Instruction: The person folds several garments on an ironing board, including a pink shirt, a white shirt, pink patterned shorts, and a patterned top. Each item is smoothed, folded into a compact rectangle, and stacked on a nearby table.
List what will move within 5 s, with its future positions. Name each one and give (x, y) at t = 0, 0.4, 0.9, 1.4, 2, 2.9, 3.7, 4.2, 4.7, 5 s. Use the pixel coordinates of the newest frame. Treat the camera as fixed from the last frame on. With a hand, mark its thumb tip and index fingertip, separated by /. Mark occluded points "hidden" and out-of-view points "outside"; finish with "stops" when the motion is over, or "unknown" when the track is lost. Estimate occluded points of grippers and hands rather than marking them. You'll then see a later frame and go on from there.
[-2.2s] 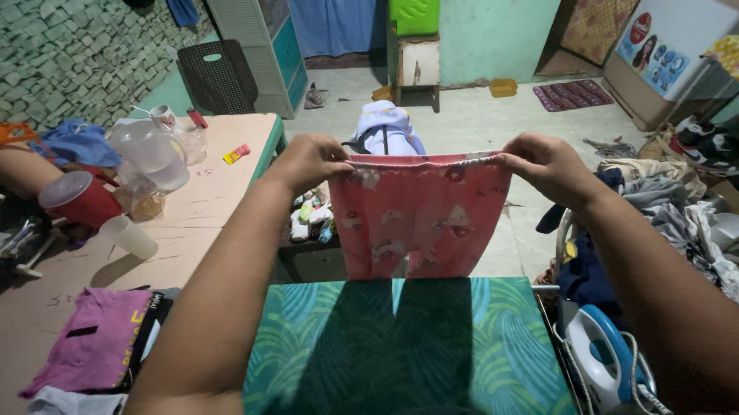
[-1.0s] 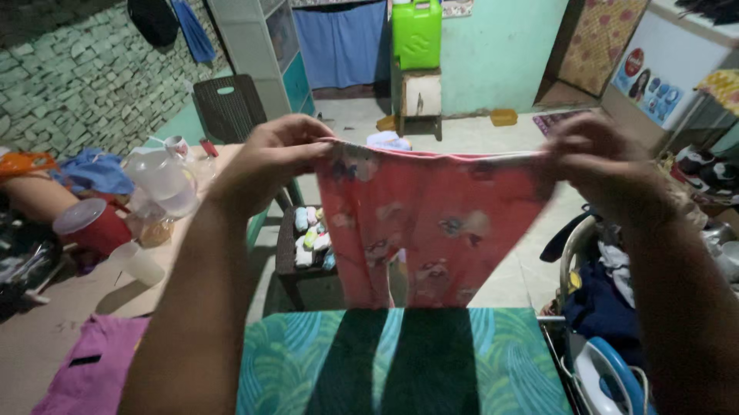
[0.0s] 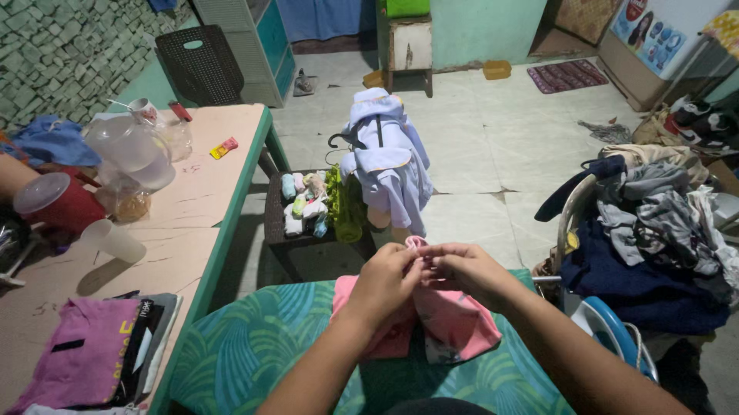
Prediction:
pink patterned pajama pants: (433, 314) (425, 317) (408, 299) (407, 262) (441, 222) (349, 287) (283, 313) (313, 222) (382, 181) (387, 168)
left hand: (421, 264)/(420, 253) (405, 279)/(410, 270) (369, 253)/(371, 245) (377, 206)/(385, 195) (410, 151)/(409, 112) (299, 225)/(299, 201) (161, 329)/(157, 293) (208, 187)/(212, 184) (261, 138)/(265, 111) (278, 117)/(279, 99)
right hand: (437, 260)/(418, 257) (449, 274)/(417, 261) (444, 277)/(441, 261) (472, 212)/(461, 200) (487, 151)/(480, 136) (393, 293)/(388, 294) (327, 273)/(316, 278) (378, 168)/(366, 177) (442, 117)/(434, 124) (463, 113)/(451, 116)

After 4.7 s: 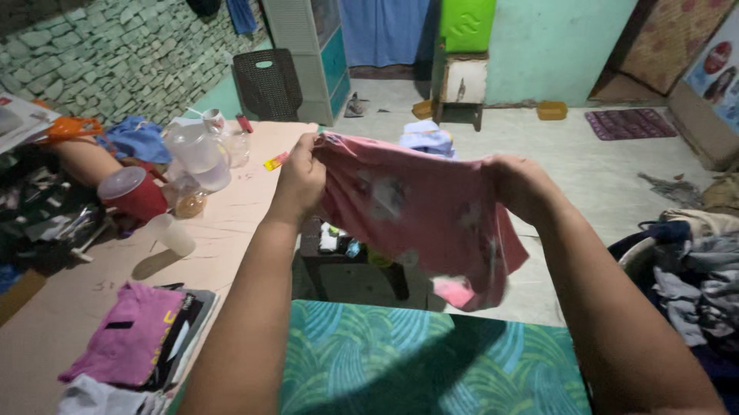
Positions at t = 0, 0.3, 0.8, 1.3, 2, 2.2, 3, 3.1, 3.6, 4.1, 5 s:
pink patterned pajama pants: (421, 213) (428, 201) (451, 225) (590, 237) (406, 393) (379, 388) (369, 391) (371, 390) (379, 392) (391, 384) (386, 381)
left hand: (314, 159)/(321, 135) (333, 143)/(336, 127) (401, 173)/(398, 158) (509, 206)/(527, 189) (242, 371)/(241, 375) (224, 367)/(216, 364) (443, 378)/(448, 368) (464, 386)/(470, 375) outside/(511, 409) (502, 359)/(496, 356) outside/(551, 394)
right hand: (490, 158)/(481, 164) (512, 156)/(499, 158) (527, 200)/(522, 198) (717, 149)/(714, 159) (363, 335)/(366, 328) (402, 347)/(402, 334) (531, 400)/(553, 406) (531, 398)/(548, 401) outside outside outside

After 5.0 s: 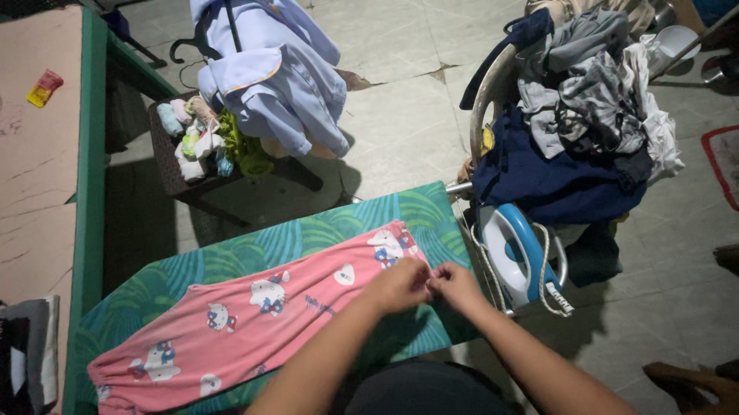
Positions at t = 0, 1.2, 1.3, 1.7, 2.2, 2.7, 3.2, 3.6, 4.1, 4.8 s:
pink patterned pajama pants: (263, 320) (262, 321) (263, 321) (265, 319) (275, 312) (280, 315) (260, 322) (265, 317) (269, 316) (310, 299)
left hand: (425, 290)/(422, 268) (414, 271)/(411, 266) (421, 275)/(420, 264) (367, 293)/(369, 280) (151, 401)/(158, 406) (146, 398)/(149, 401) (172, 341)/(173, 330) (193, 297)/(199, 284) (189, 290)/(192, 281) (228, 264)/(234, 256)
right hand: (430, 282)/(434, 279) (440, 278)/(437, 272) (446, 275)/(441, 273) (436, 292)/(447, 278) (441, 275)/(441, 272) (446, 281)/(448, 277) (395, 243)/(389, 230) (392, 230)/(394, 227) (400, 232)/(402, 213) (462, 237)/(469, 235)

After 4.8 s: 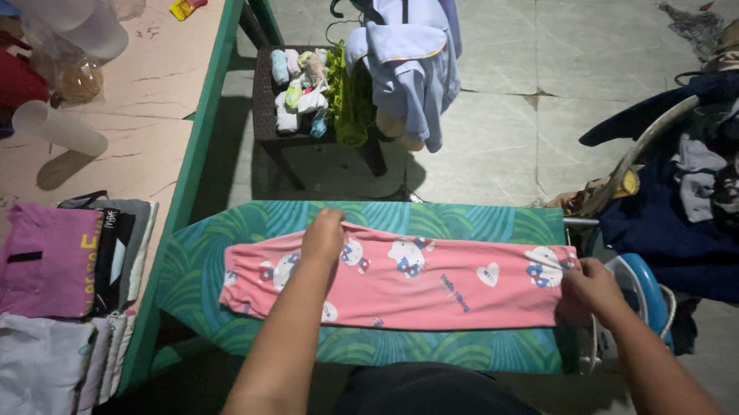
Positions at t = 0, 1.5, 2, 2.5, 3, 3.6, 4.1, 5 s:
pink patterned pajama pants: (398, 281) (321, 277) (311, 276) (320, 280) (313, 281) (312, 279) (258, 279) (236, 274)
left hand: (336, 224)/(341, 217) (235, 252)/(266, 253) (233, 254)/(251, 257) (240, 259)/(243, 245) (298, 294)/(282, 261) (316, 327)/(301, 281) (217, 266)/(243, 256) (187, 248)/(223, 239)
right hand: (568, 268)/(570, 268) (260, 275)/(269, 250) (240, 287)/(244, 265) (399, 265)/(415, 255) (378, 244)/(394, 237) (378, 254)/(392, 251) (235, 260)/(245, 247) (260, 317)/(238, 301)

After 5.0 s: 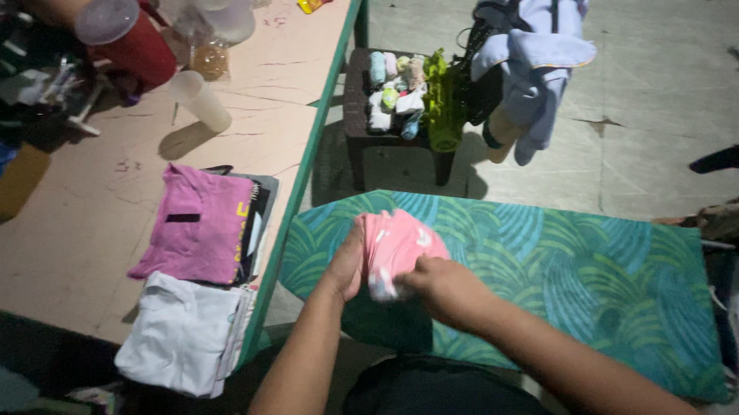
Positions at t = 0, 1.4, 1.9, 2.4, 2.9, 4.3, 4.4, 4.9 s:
pink patterned pajama pants: (400, 250) (220, 170) (212, 193) (225, 193) (204, 211) hidden hidden hidden
left hand: (358, 219)/(382, 216) (210, 199)/(184, 176) (205, 228)/(173, 211) (215, 177)/(179, 159) (249, 178)/(205, 162) outside outside outside
right hand: (422, 295)/(399, 277) (370, 243)/(366, 237) (394, 244)/(393, 240) (395, 246)/(393, 240) (461, 223)/(457, 214) outside outside outside

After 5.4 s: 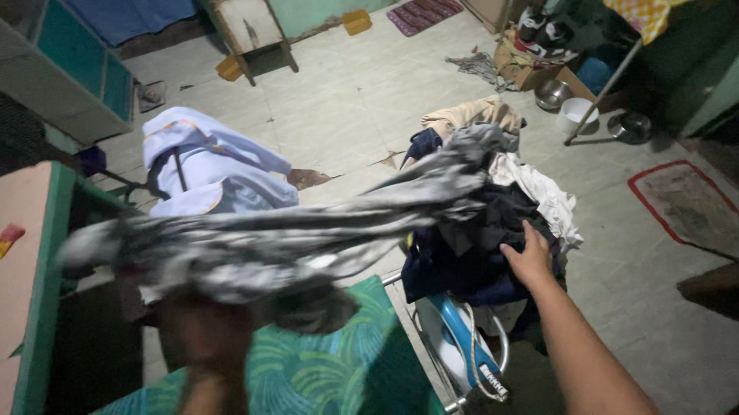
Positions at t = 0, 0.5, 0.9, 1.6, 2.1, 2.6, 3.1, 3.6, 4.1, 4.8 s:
black and gray leaf-print garment: (277, 248) (186, 333) (125, 407) outside outside (301, 399) (317, 409) (245, 400) (271, 385) (228, 414)
left hand: (240, 276)/(223, 256) (172, 344)/(162, 317) outside outside outside outside outside (174, 412)/(144, 402) (183, 413)/(207, 411) outside
right hand: (503, 248)/(528, 223) (289, 343)/(277, 311) (272, 303)/(257, 295) outside (312, 385)/(309, 377) (317, 372)/(315, 367) (313, 362)/(312, 357) (362, 316)/(363, 311) (279, 397)/(281, 381) (328, 308)/(339, 298)

